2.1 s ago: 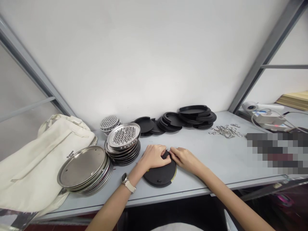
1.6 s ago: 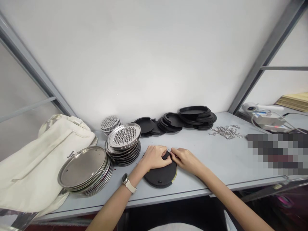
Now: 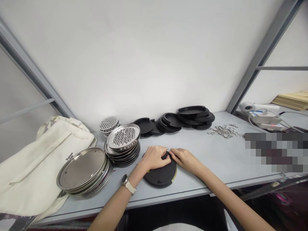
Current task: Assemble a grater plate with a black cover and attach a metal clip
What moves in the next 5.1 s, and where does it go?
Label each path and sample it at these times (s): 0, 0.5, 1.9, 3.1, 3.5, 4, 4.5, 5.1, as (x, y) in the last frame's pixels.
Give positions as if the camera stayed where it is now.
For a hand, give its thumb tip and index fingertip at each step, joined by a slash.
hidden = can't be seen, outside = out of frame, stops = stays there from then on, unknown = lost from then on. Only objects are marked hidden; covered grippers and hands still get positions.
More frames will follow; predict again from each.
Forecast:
left hand: (167, 157)/(164, 158) (168, 156)/(163, 157) (168, 157)/(164, 158) (168, 157)/(165, 158) (168, 157)/(165, 157) (168, 157)/(167, 149) (168, 157)/(167, 153) (168, 157)/(167, 154)

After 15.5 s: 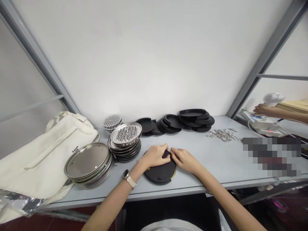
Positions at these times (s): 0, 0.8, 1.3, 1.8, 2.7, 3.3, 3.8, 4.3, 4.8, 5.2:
right hand: (172, 154)/(172, 158) (172, 154)/(173, 158) (172, 153)/(173, 158) (171, 154)/(174, 158) (171, 153)/(173, 157) (171, 153)/(173, 157) (171, 153)/(173, 157) (171, 152)/(174, 156) (175, 148)/(177, 153) (171, 152)/(173, 157)

